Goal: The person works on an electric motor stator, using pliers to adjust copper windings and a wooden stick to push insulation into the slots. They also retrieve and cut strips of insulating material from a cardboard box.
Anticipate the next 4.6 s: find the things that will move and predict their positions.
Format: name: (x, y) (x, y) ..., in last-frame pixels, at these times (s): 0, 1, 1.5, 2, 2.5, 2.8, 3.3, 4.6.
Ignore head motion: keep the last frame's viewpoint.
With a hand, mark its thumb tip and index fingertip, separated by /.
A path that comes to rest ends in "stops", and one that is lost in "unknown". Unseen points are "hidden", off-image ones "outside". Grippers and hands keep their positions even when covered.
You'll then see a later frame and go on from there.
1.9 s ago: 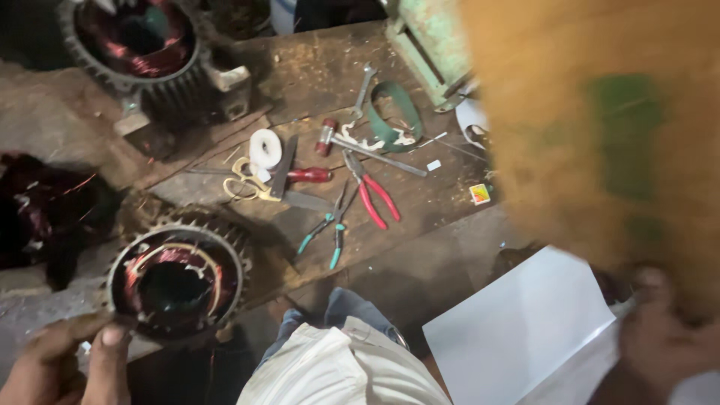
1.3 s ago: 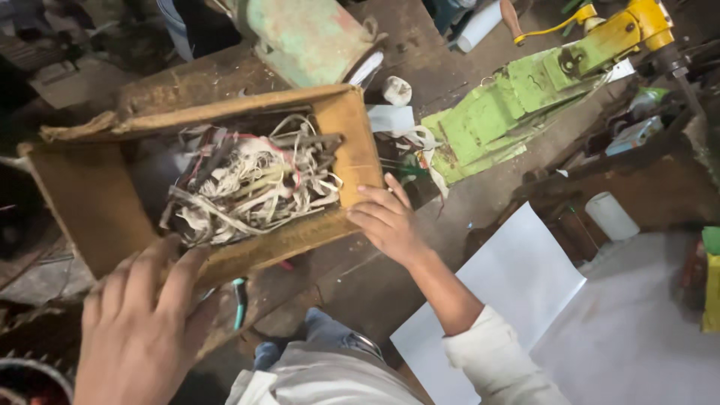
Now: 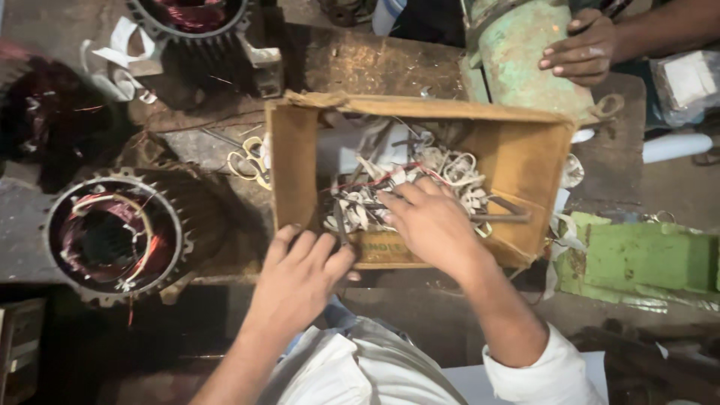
open brown cardboard box: (414, 180) (404, 186) (414, 186) (416, 168) (420, 138) (407, 120) stops
tangled pile of white insulation scraps: (405, 194) (409, 192) (404, 199) (383, 146) stops
thin cream insulation sleeve: hidden hidden hidden (488, 156) (412, 213) (354, 256) (322, 230) (301, 303)
left hand: (354, 273)/(345, 256) (348, 280)/(343, 252) (358, 282)/(353, 252) (350, 262)/(342, 243) (365, 279)/(348, 231) (313, 300)/(310, 286) (158, 236)/(162, 207) (197, 296)/(211, 282)
right hand: (390, 220)/(384, 198) (400, 197)/(414, 180) (452, 174)/(459, 162) (514, 155)/(517, 146) (490, 208)/(495, 194) (354, 258)/(352, 222) (320, 229)/(316, 219) (265, 291)/(271, 276)

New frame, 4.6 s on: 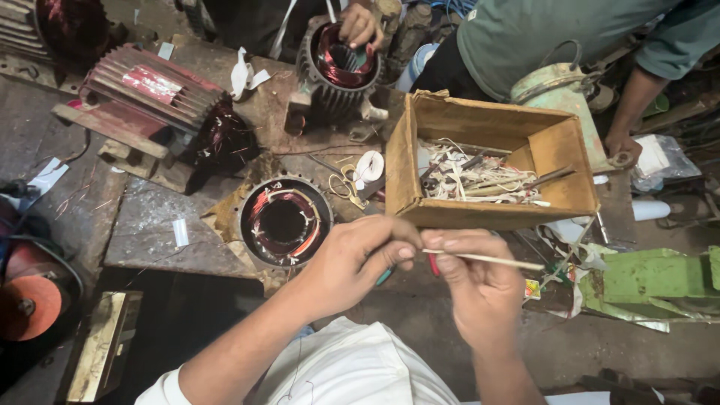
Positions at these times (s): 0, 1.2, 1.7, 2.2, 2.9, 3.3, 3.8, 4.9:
thin cream insulation sleeve: (481, 258) (332, 247) (326, 234) (322, 218) (319, 199) (310, 202) (309, 176) (307, 166)
left hand: (409, 251)/(413, 244) (340, 277)/(342, 253) (296, 230)/(298, 201) (308, 223)/(304, 200) (306, 219)/(301, 195) (297, 224)/(299, 195) (298, 223)/(298, 203) (300, 222)/(295, 201)
right hand: (438, 257)/(445, 246) (374, 317)/(370, 298) (346, 264)/(344, 238) (313, 256)/(313, 222) (311, 260)/(316, 222) (308, 262)/(316, 220) (315, 250)/(315, 213) (317, 233)/(311, 206)

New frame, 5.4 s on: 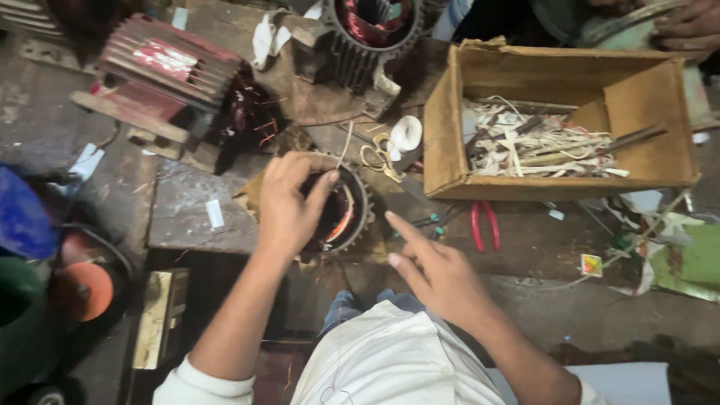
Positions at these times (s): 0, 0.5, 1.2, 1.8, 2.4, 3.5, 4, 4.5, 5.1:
open brown cardboard box: (557, 124) (557, 124) (538, 170) (538, 170) (551, 169) (557, 167) (547, 154) (546, 158) (555, 162)
tangled pile of white insulation scraps: (534, 143) (534, 143) (534, 143) (548, 169) (543, 169) (541, 168) (592, 144) stops
short cream insulation sleeve: hidden hidden hidden hidden hidden hidden (588, 162) (417, 198) hidden
left hand: (332, 178)/(327, 171) (390, 220)/(392, 203) (489, 241)/(486, 220) (489, 241)/(486, 220) (491, 243)/(487, 222) (493, 242)/(486, 225) (507, 233)/(501, 211) (427, 205)/(422, 213) (477, 201)/(445, 155)
right hand: (395, 261)/(393, 212) (554, 203)/(568, 175) (535, 219)/(523, 191) (515, 201)/(500, 192) (572, 151)/(582, 128) (533, 159)/(520, 146) (598, 165)/(592, 158) (530, 234)/(535, 210) (529, 254)/(529, 223)

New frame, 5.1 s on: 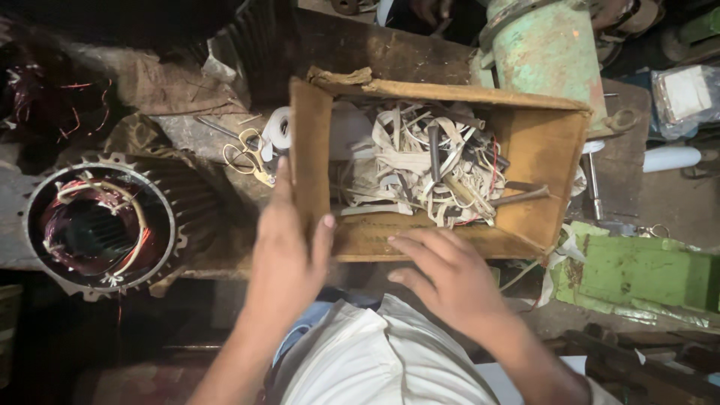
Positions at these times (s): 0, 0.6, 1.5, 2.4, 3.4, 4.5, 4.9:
open brown cardboard box: (433, 169) (432, 178) (414, 191) (410, 191) (418, 180) (417, 181) (411, 157)
tangled pile of white insulation scraps: (428, 163) (407, 172) (427, 203) (430, 198) (430, 198) (405, 183) (404, 156)
left hand: (326, 218)/(276, 163) (306, 233)/(267, 181) (302, 236)/(263, 188) (296, 240)/(261, 182) (306, 223)/(270, 163) (306, 226)/(275, 166) (309, 221)/(283, 157)
right hand: (394, 278)/(396, 242) (419, 192)/(431, 132) (367, 235)/(367, 184) (512, 242)/(509, 226) (519, 210)/(526, 195) (417, 229)/(404, 224) (445, 178)/(422, 138)

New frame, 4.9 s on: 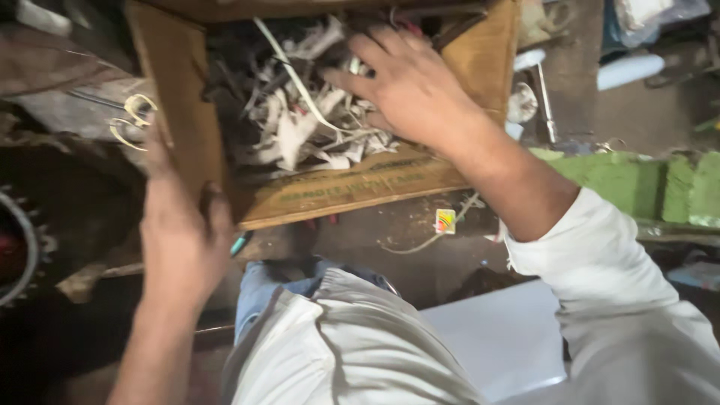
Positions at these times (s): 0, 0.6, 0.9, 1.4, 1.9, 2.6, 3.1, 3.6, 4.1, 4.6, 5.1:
open brown cardboard box: (332, 99) (341, 103) (338, 103) (347, 78) (321, 41) stops
tangled pile of white insulation scraps: (321, 99) (319, 101) (320, 103) (317, 51) stops
long cream insulation sleeve: hidden hidden hidden hidden hidden (226, 273) (65, 310) outside (3, 307) (114, 259) (192, 213)
brass-handled scissors: (135, 123) (135, 123) (135, 123) (135, 123) (135, 123) (135, 123) (135, 123) (135, 123) (135, 123) (142, 144) (175, 198)
left hand: (210, 193)/(143, 119) (212, 194)/(140, 126) (211, 194)/(137, 124) (206, 167)/(134, 89) (357, 190)/(363, 138) (64, 362)/(45, 356) outside outside outside (54, 361)/(55, 352) (183, 301)/(195, 289)
right hand: (373, 119)/(333, 73) (371, 115)/(353, 108) (379, 152)/(366, 132) (398, 107)/(393, 99) (401, 178)/(394, 156) (368, 209)/(337, 196) outside (27, 327)/(28, 311) (142, 194)/(148, 180) (161, 159)/(143, 125) (148, 236)/(169, 194)

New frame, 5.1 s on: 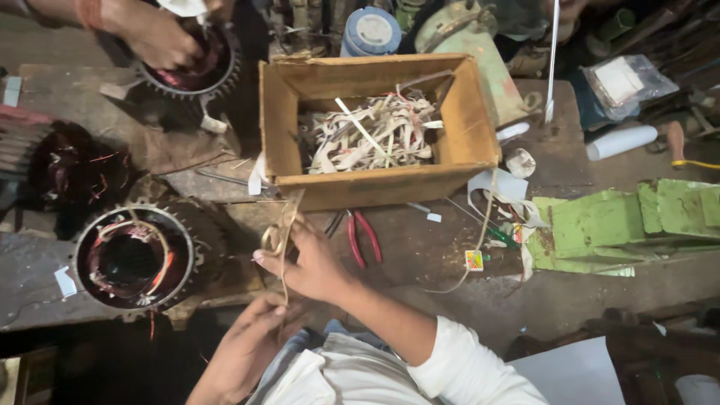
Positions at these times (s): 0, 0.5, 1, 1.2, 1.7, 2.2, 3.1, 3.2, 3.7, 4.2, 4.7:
long cream insulation sleeve: (286, 247) (303, 292) (386, 278) (436, 240) (390, 217) (378, 238) (361, 269) (358, 274) (368, 246) (255, 294) (250, 295)
brass-handled scissors: (277, 236) (337, 271) (356, 285) (388, 274) (411, 298) (374, 282) (351, 215) stops
left hand: (277, 314)/(284, 306) (298, 262)/(305, 259) (366, 260)/(368, 257) (411, 257)/(409, 251) (349, 246)/(348, 242) (349, 244)/(343, 239) (296, 364)/(314, 343) (198, 384)/(206, 347) (116, 288)/(104, 270) (170, 338)/(165, 315) (169, 347)/(166, 326)
right hand: (263, 260)/(274, 233) (346, 301)/(339, 278) (381, 312)/(359, 303) (389, 322)/(369, 318) (416, 330)/(417, 329) (374, 303)/(381, 316) (349, 276)/(339, 283) (371, 263)/(360, 264) (360, 264)/(350, 254) (244, 297)/(240, 280) (239, 303)/(239, 278)

